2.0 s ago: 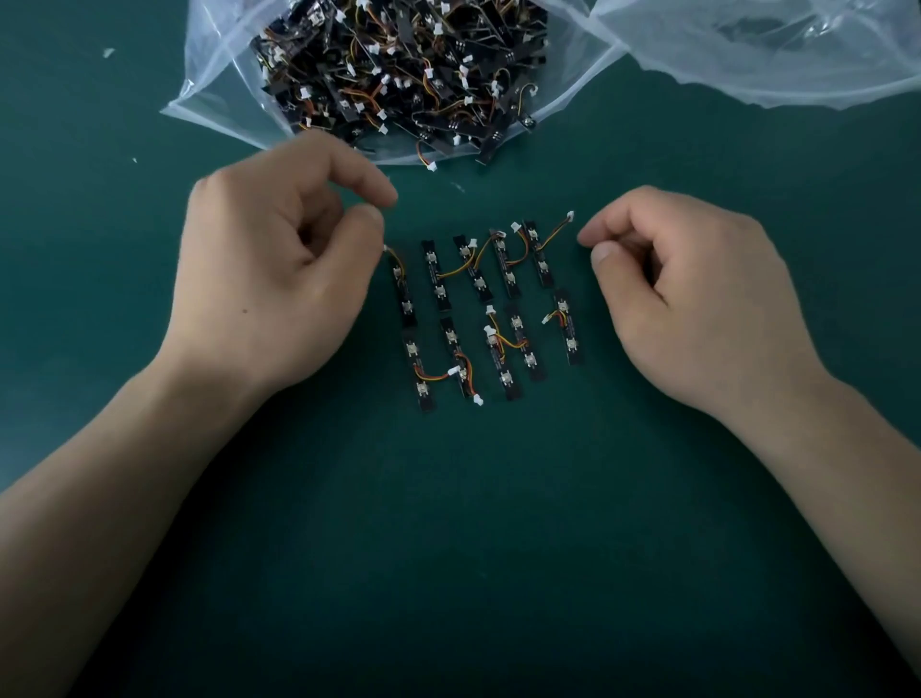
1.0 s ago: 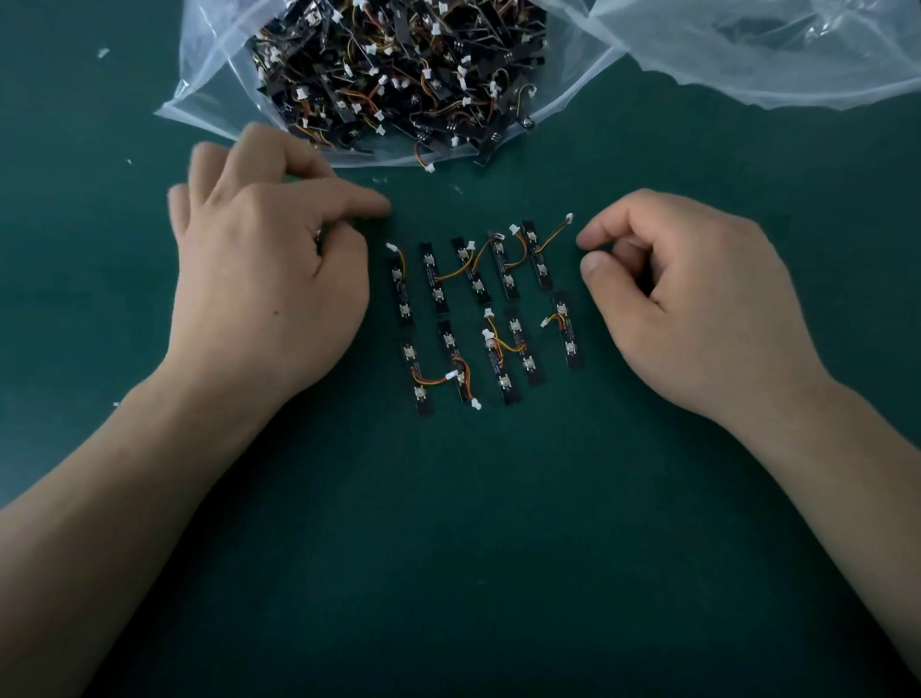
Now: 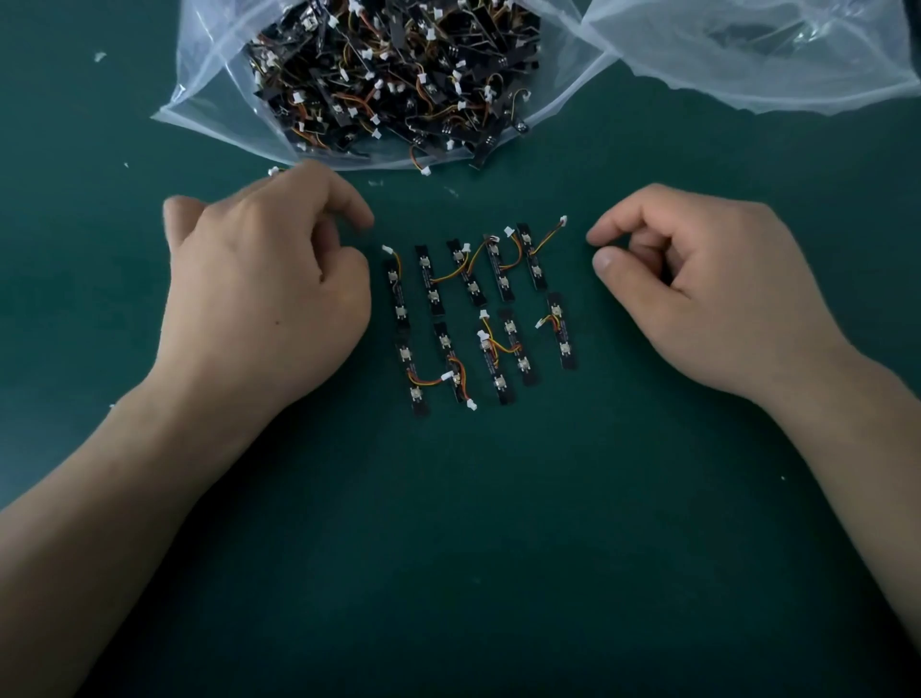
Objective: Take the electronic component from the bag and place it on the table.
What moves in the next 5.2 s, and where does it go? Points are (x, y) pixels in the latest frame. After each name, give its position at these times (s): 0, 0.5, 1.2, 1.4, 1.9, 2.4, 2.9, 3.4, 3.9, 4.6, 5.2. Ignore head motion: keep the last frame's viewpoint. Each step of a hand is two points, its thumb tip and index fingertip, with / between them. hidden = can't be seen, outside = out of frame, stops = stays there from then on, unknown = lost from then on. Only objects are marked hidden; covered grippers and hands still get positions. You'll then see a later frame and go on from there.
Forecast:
bunch of small black wired circuit boards: (476, 318) (476, 318) (476, 317) (476, 317) (479, 317) (482, 321) (485, 318) (479, 307) (489, 318) (486, 319) (492, 331)
left hand: (317, 254)/(359, 226) (335, 305)/(366, 270) (362, 339)/(408, 283) (356, 343)/(427, 283) (366, 323)/(404, 308) (389, 354)/(469, 311) (434, 386)/(484, 360) (426, 354)/(454, 337) (424, 376)/(476, 343) (375, 363)/(454, 272) (424, 378)/(481, 327)
right hand: (608, 251)/(601, 244) (594, 270)/(570, 241) (586, 300)/(533, 252) (576, 309)/(520, 255) (583, 308)/(574, 305) (528, 322)/(531, 295) (527, 307)/(496, 272) (532, 282)/(524, 216) (537, 280)/(523, 233) (549, 264)/(559, 226) (540, 288)/(538, 280)

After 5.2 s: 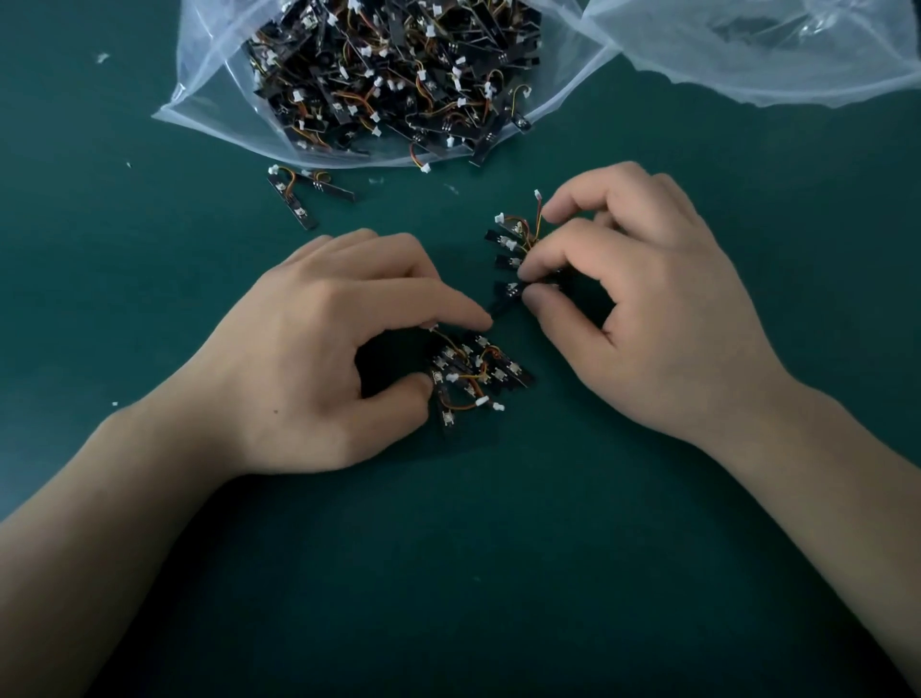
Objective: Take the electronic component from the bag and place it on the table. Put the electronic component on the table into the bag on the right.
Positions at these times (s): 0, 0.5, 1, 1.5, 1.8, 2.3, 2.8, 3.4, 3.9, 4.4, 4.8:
bunch of small black wired circuit boards: (492, 328) (502, 319) (504, 295) (501, 283) (536, 244) (529, 238) (713, 73) (706, 84) (658, 143) (613, 228) (624, 210)
mostly empty clear zip bag: (755, 45) (755, 45) (755, 45) (755, 45) (755, 45) (755, 45) outside outside (752, 20) (704, 70) (738, 79)
left hand: (423, 375)/(480, 324) (477, 363)/(479, 328) (476, 332)/(473, 285) (480, 296)/(480, 269) (515, 251)/(528, 232) (450, 272)/(485, 186) (445, 272)/(485, 218) (452, 274)/(496, 246) (463, 269)/(498, 250) (529, 327)/(553, 262) (563, 320)/(571, 170)
right hand: (540, 285)/(538, 276) (543, 270)/(566, 265) (482, 349)/(552, 253) (509, 302)/(530, 275) (546, 263)/(572, 249) (550, 254)/(573, 254) (660, 163)/(716, 85) (651, 138)/(755, 48) (627, 153)/(690, 100) (571, 232)/(592, 180) (646, 212)/(608, 175)

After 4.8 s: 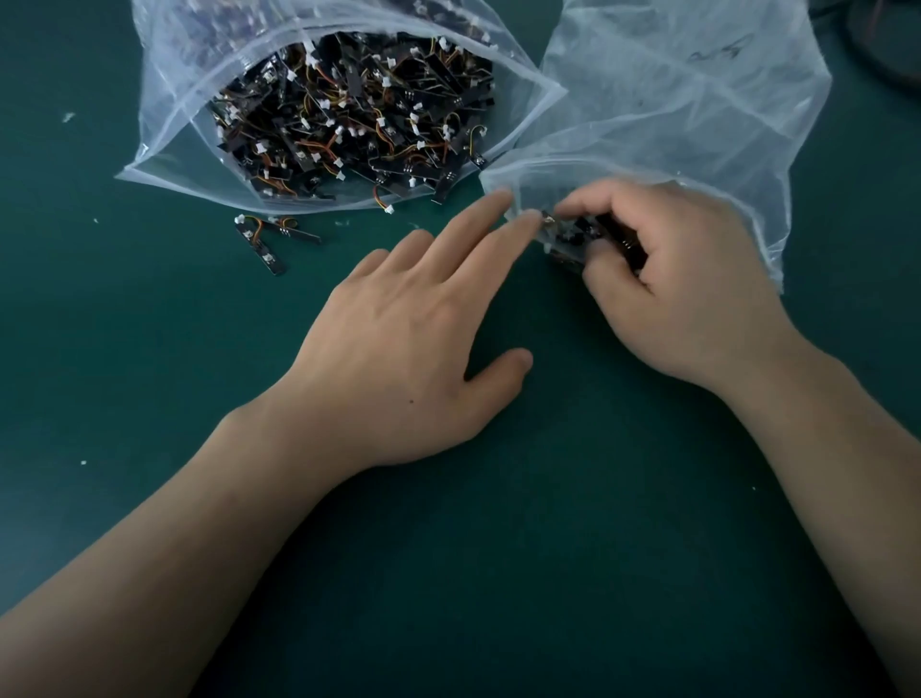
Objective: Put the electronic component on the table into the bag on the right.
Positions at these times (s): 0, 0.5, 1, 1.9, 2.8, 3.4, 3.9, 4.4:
bunch of small black wired circuit boards: (583, 239) (578, 258) (584, 260) (594, 272) (601, 188) (590, 183) (590, 183) (596, 178)
mostly empty clear zip bag: (669, 122) (680, 125) (681, 136) (647, 118) (663, 94) (644, 100) stops
left hand: (528, 350)/(527, 207) (530, 339)/(517, 242) (531, 340)/(518, 243) (526, 339)/(512, 245) (505, 323)/(500, 223) (505, 325)/(514, 276) stops
right hand: (602, 241)/(565, 207) (595, 224)/(583, 181) (572, 265)/(572, 230) (550, 298)/(618, 247) (634, 186)/(649, 156) (668, 215)/(635, 190) (575, 294)/(581, 267) (624, 158)/(644, 136)

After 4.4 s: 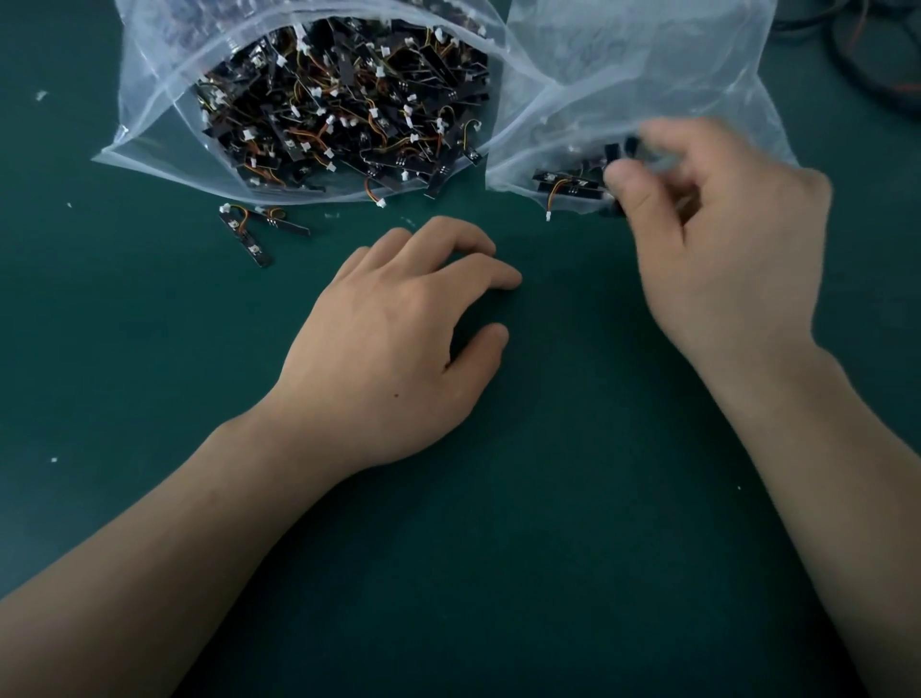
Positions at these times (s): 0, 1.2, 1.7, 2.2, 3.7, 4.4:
bunch of small black wired circuit boards: (590, 177) (578, 230) (575, 247) (568, 241) (703, 124) (703, 124)
mostly empty clear zip bag: (640, 94) (661, 117) (649, 127) (647, 130) (718, 103) (718, 103)
left hand: (495, 323)/(506, 277) (508, 338)/(520, 269) (505, 340)/(514, 220) (508, 333)/(502, 217) (426, 304)/(334, 194) (438, 317)/(386, 219)
right hand: (619, 158)/(638, 137) (588, 220)/(590, 205) (601, 223)/(575, 219) (561, 256)/(579, 282) (504, 322)/(496, 303) (442, 241)/(433, 211)

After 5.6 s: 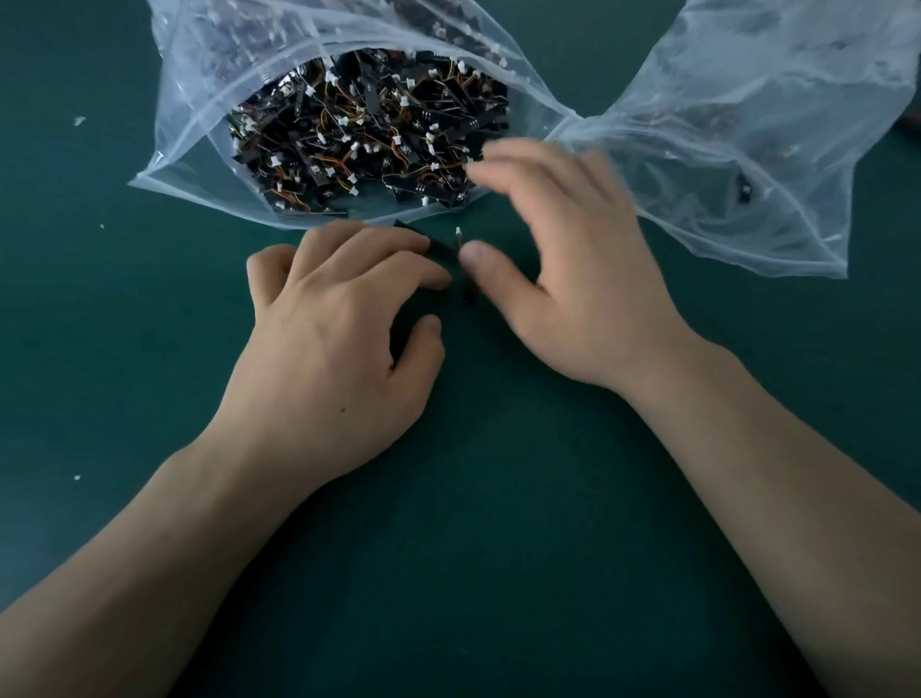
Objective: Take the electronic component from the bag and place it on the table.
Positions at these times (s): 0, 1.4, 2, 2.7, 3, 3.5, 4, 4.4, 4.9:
small black circuit board with orange wire: (393, 298) (393, 298) (393, 298) (393, 298) (393, 298) (393, 298) (405, 337) stops
small black circuit board with orange wire: hidden hidden hidden hidden hidden hidden (326, 271) (348, 270) (374, 269)
small black circuit board with orange wire: hidden hidden (426, 315) (426, 315) (426, 315) (446, 339) (467, 364) (468, 347) hidden
small black circuit board with orange wire: (469, 285) (492, 343) stops
small black circuit board with orange wire: (424, 240) (447, 262) stops
left hand: (429, 318)/(442, 288) (410, 309)/(425, 284) (362, 254)/(348, 238) (346, 302)/(356, 268) (321, 291)/(330, 259) (320, 279)/(328, 247) (330, 271)/(339, 257) (351, 274)/(335, 302) (328, 272)/(338, 246)
right hand: (470, 239)/(481, 174) (466, 254)/(476, 280) (541, 289)/(525, 264) (512, 310)/(514, 305) (531, 294)/(512, 272) (432, 395)/(422, 330) (477, 371)/(450, 340) (505, 351)/(471, 328) (447, 394)/(427, 358)

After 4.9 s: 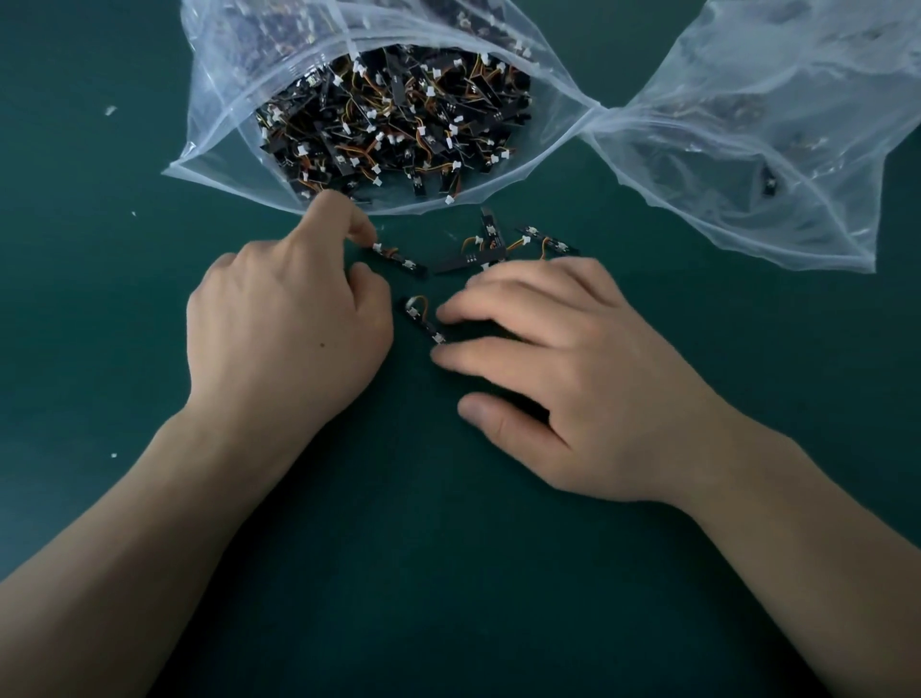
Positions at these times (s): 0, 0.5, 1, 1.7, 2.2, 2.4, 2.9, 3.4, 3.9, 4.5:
small black circuit board with orange wire: (429, 327) (472, 292) (455, 339) (475, 346) (475, 346) (475, 346) (475, 346) (475, 346) (475, 346) (464, 347)
small black circuit board with orange wire: (397, 259) (422, 274) (408, 295) (442, 319) (469, 337) (470, 337) (459, 350) (425, 326) (428, 342) (428, 342)
small black circuit board with orange wire: hidden hidden hidden hidden hidden hidden hidden (549, 302) (537, 343) (508, 327)
left hand: (354, 262)/(363, 236) (392, 256)/(377, 264) (374, 288)/(407, 288) (401, 328)/(416, 329) (418, 339)/(430, 336) (419, 344)/(425, 337) (402, 326)/(424, 332) (471, 330)/(437, 326) (461, 350)/(465, 308) (477, 372)/(463, 315)
right hand: (470, 383)/(449, 347) (517, 319)/(510, 310) (508, 349)/(504, 353) (486, 334)/(493, 294) (511, 325)/(530, 337) (506, 322)/(524, 322) (534, 316)/(534, 321) (613, 281)/(563, 298) (547, 332)/(534, 310) (506, 367)/(522, 356)

